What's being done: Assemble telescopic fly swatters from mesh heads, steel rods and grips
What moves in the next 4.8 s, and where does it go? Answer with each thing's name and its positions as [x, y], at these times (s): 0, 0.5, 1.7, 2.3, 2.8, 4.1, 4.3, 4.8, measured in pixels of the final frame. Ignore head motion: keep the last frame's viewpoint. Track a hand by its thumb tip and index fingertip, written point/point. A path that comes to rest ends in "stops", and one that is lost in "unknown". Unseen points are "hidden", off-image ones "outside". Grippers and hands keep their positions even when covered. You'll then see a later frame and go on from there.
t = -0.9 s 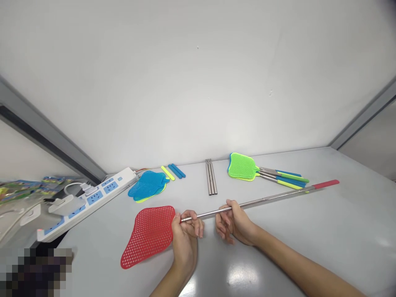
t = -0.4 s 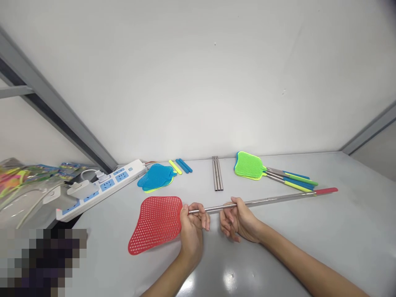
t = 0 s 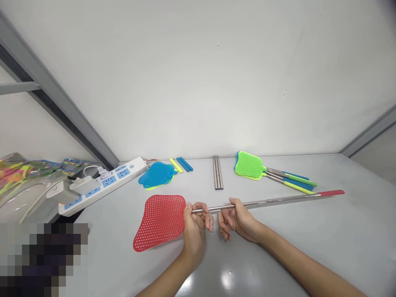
left hand: [191, 203]/[208, 212] [193, 207]/[212, 216] [186, 202]/[205, 204] [190, 199]/[207, 204] [189, 201]/[206, 205] [191, 200]/[211, 201] [192, 201]/[212, 202] [195, 202]/[216, 206]
right hand: [228, 199]/[232, 223] [226, 201]/[229, 228] [239, 189]/[246, 205] [238, 190]/[244, 205] [238, 190]/[243, 205] [232, 193]/[238, 214] [231, 194]/[237, 216] [230, 196]/[233, 219]

